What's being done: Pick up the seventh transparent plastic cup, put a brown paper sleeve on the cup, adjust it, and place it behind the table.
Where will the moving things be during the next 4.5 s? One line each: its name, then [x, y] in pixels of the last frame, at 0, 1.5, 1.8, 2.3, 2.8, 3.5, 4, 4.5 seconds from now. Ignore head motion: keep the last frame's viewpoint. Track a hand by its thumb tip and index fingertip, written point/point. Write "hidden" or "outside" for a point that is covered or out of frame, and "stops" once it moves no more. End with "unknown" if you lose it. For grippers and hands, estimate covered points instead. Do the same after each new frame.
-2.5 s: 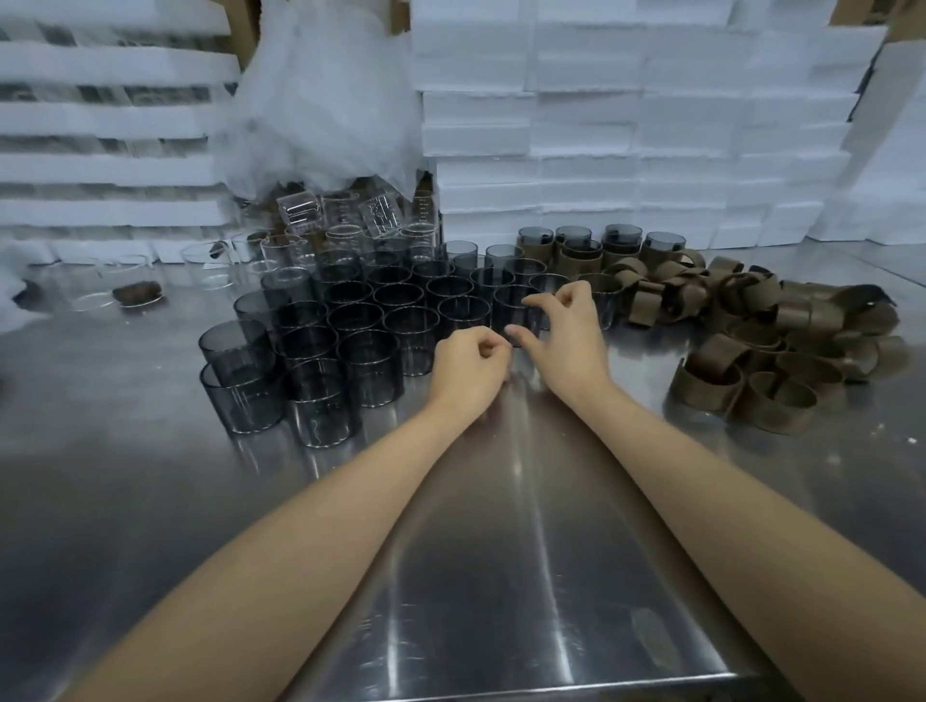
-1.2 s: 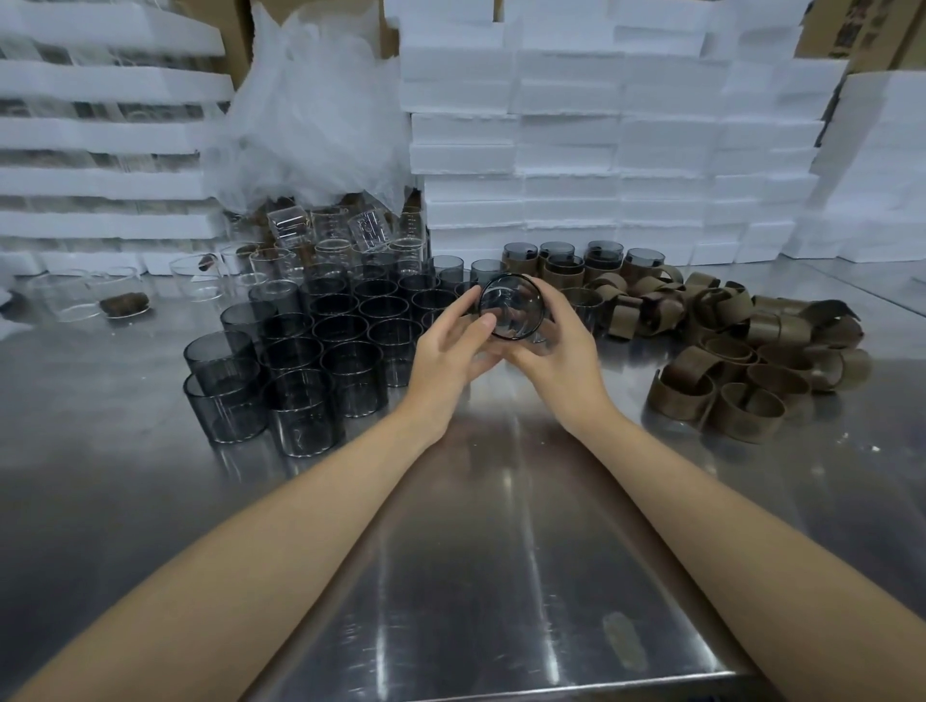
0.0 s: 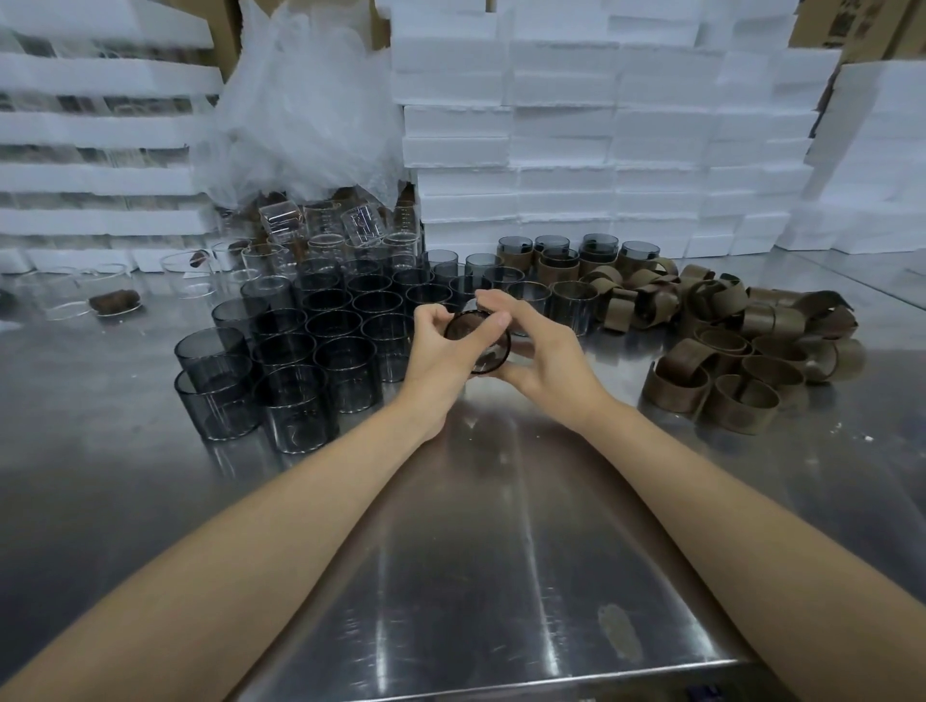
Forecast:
smoky transparent plastic cup: [477, 340] [518, 290] [504, 314] [503, 316] [490, 331] [490, 332] [502, 326] [516, 310]
left hand: [506, 316]/[459, 320] [435, 297]/[462, 291] [508, 320]/[490, 273] [490, 311]/[482, 279] [487, 304]/[477, 302] [520, 335]/[479, 300] [490, 310]/[489, 300] [473, 306]/[486, 275]
right hand: [483, 360]/[483, 298] [524, 293]/[514, 284] [528, 295]/[478, 321] [518, 297]/[482, 328] [505, 305]/[491, 346] [507, 305]/[475, 340] [515, 298]/[481, 335] [495, 312]/[526, 303]

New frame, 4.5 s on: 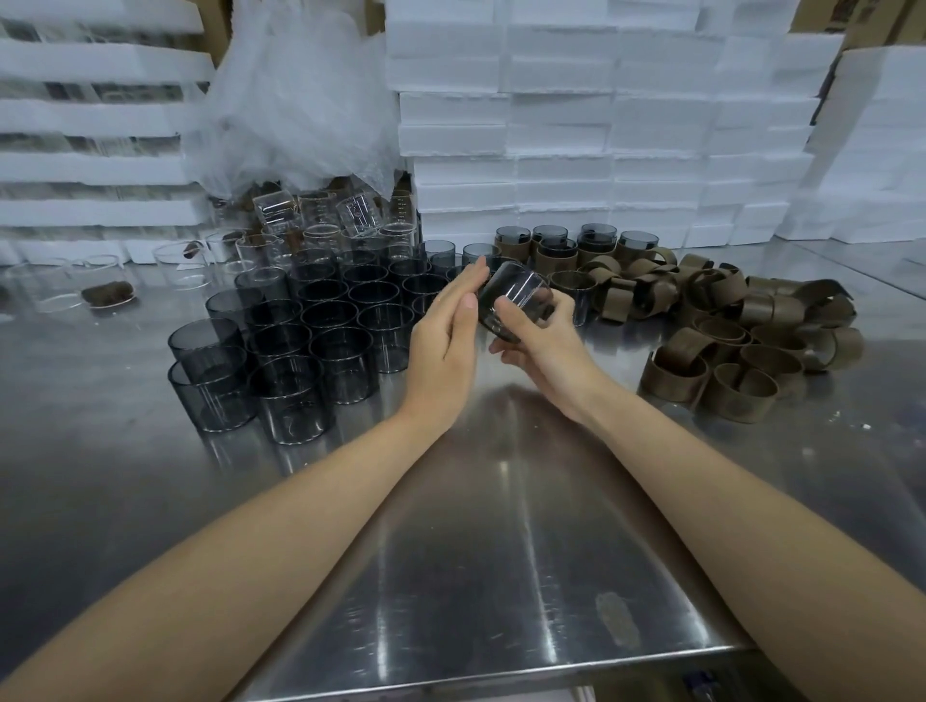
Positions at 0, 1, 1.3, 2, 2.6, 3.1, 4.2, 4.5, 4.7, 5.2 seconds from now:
smoky transparent plastic cup: [514, 300] [487, 301] [469, 293] [488, 306] [500, 305] [516, 302] [511, 300] [502, 302] [502, 310] [501, 311]
left hand: [470, 295]/[483, 264] [486, 284]/[488, 294] [477, 295]/[467, 306] [439, 285]/[471, 309] [510, 307]/[482, 288] [528, 321]/[522, 267] [485, 306]/[477, 274] [479, 300]/[483, 277] [479, 305]/[479, 285] [475, 304]/[484, 294]
right hand: [492, 301]/[524, 292] [505, 295]/[482, 306] [477, 305]/[498, 257] [465, 351]/[475, 304] [484, 345]/[496, 340] [499, 324]/[510, 277] [502, 296]/[490, 307] [576, 287]/[547, 293] [599, 316]/[602, 297] [600, 307]/[609, 284]

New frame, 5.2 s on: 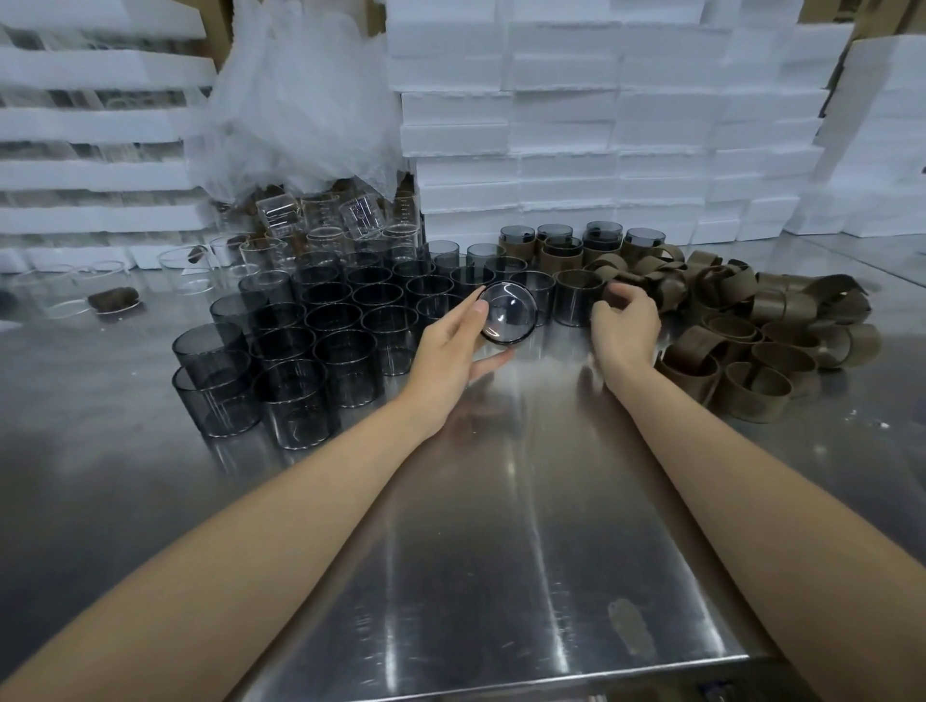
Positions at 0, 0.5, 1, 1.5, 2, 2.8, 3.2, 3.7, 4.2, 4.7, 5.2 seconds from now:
smoky transparent plastic cup: [506, 311] [506, 314] [502, 311] [505, 309] [510, 312] [510, 316] [507, 310] [518, 301] [519, 311] [522, 299] [514, 317]
brown paper sleeve: [618, 295] [531, 272] [508, 286] [505, 296] [511, 304] [512, 313] [507, 310] [518, 299] [518, 310] [520, 304] [513, 325]
left hand: [480, 305]/[489, 295] [484, 305]/[486, 273] [498, 297]/[492, 277] [498, 306]/[494, 284] [502, 318]/[497, 287] [500, 326]/[499, 291] [491, 325]/[495, 284] [496, 301]/[499, 280] [493, 299]/[503, 284] [491, 302]/[494, 284] [492, 358]/[494, 274]
right hand: [606, 306]/[615, 282] [533, 290]/[539, 280] [507, 309]/[513, 308] [531, 290]/[522, 269] [540, 295]/[526, 270] [543, 298]/[520, 278] [543, 296]/[529, 268] [544, 281]/[515, 286] [546, 287]/[512, 299] [545, 283]/[512, 281] [511, 357]/[520, 288]

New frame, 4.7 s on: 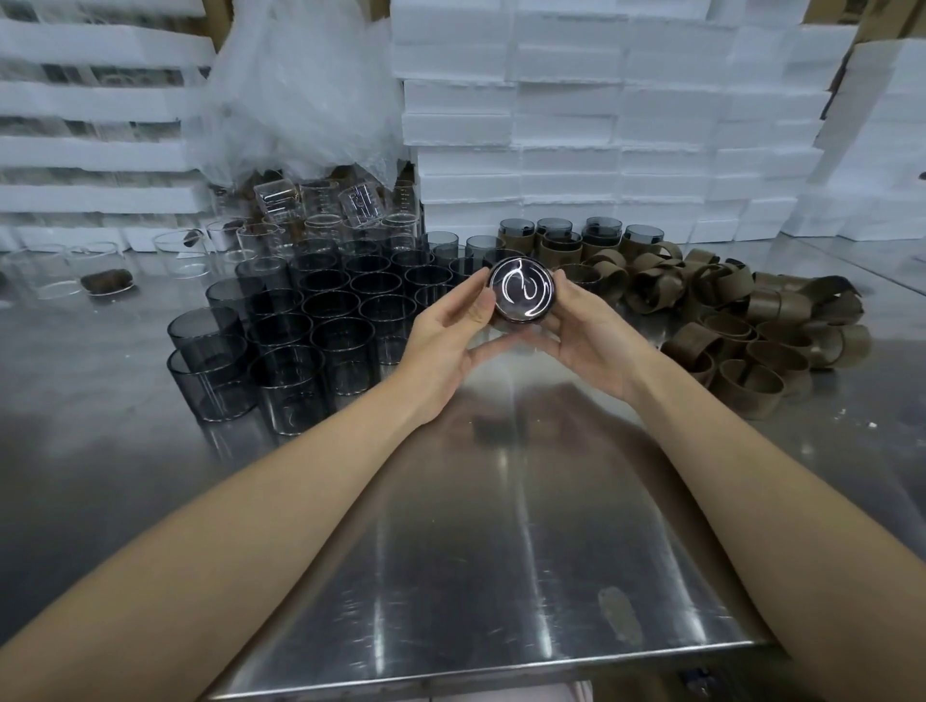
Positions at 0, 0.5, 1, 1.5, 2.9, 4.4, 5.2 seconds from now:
smoky transparent plastic cup: [521, 291] [512, 309] [509, 314] [503, 326] [504, 324] [550, 229] [537, 250]
brown paper sleeve: [521, 294] [512, 315] [509, 319] [503, 331] [504, 327] [553, 235] [537, 255]
left hand: [491, 293]/[494, 275] [489, 349]/[494, 266] [473, 343]/[484, 266] [475, 353]/[487, 290] [486, 356]/[487, 285] [546, 221]/[542, 200] [514, 242]/[525, 247]
right hand: [545, 275]/[511, 273] [508, 349]/[519, 280] [515, 350]/[515, 284] [531, 355]/[508, 291] [525, 360]/[511, 296] [551, 217]/[557, 214] [537, 257]/[538, 235]

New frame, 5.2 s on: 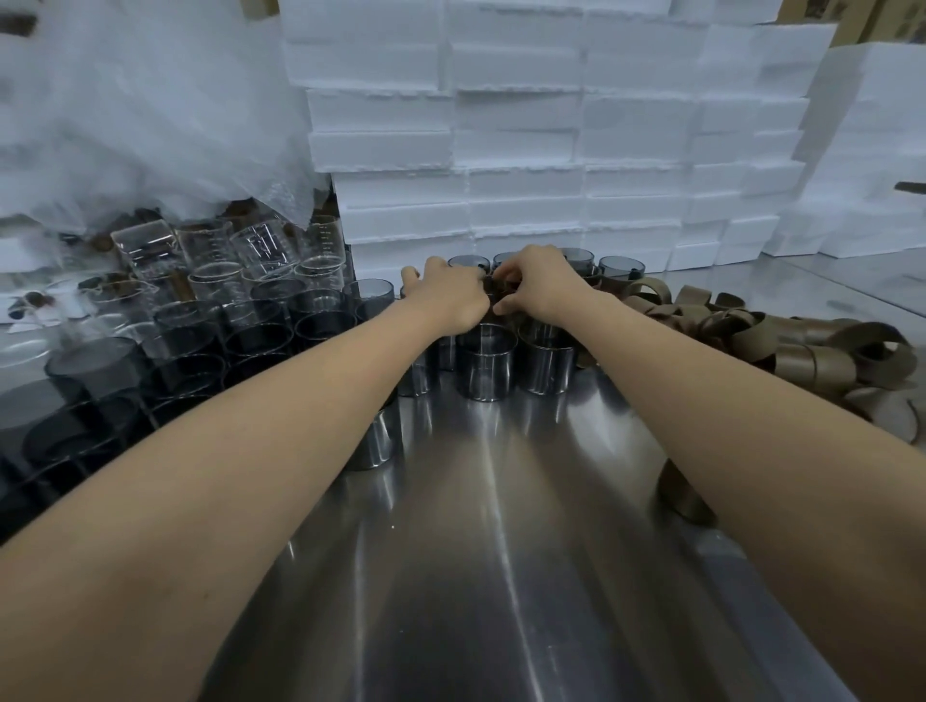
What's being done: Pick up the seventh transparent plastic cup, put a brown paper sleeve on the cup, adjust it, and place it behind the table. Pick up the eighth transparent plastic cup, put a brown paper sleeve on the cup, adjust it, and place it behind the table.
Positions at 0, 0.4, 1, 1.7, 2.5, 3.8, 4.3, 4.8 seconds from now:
smoky transparent plastic cup: [495, 300] [492, 309] [487, 333] stops
brown paper sleeve: [495, 305] [493, 316] [490, 343] stops
smoky transparent plastic cup: [546, 360] [546, 360] [546, 360] [455, 360] [489, 386] [463, 445] [473, 423] [481, 414]
left hand: [465, 291]/[480, 293] [494, 325]/[520, 310] [464, 413]/[483, 420] [444, 365]/[413, 316] [447, 368]/[448, 334] [499, 397]/[464, 394] [519, 429]/[429, 352] [532, 425]/[464, 358]
right hand: [495, 308]/[495, 279] [534, 326]/[512, 322] [551, 372]/[559, 324] [456, 410]/[475, 341] [455, 418]/[481, 332] [471, 451]/[447, 362] [468, 466]/[453, 372] [466, 454]/[457, 370]

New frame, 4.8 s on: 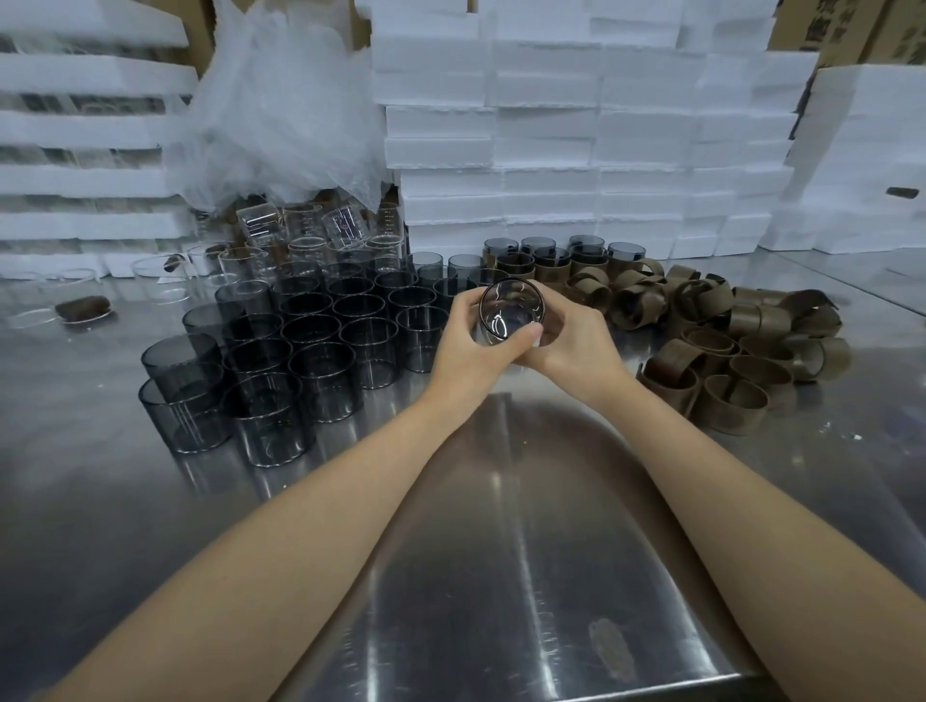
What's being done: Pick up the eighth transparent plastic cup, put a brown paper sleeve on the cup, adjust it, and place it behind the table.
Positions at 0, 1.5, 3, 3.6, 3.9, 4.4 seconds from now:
smoky transparent plastic cup: [511, 313] [509, 315] [492, 326] [503, 315] [525, 323] [518, 327]
left hand: [542, 329]/[499, 294] [536, 326]/[509, 270] [511, 304]/[506, 297] [462, 290]/[489, 287] [504, 323]/[526, 286] [548, 332]/[491, 270]
right hand: [499, 349]/[496, 291] [522, 293]/[478, 322] [512, 301]/[490, 348] [481, 354]/[503, 320] [502, 341]/[528, 319] [509, 353]/[532, 336]

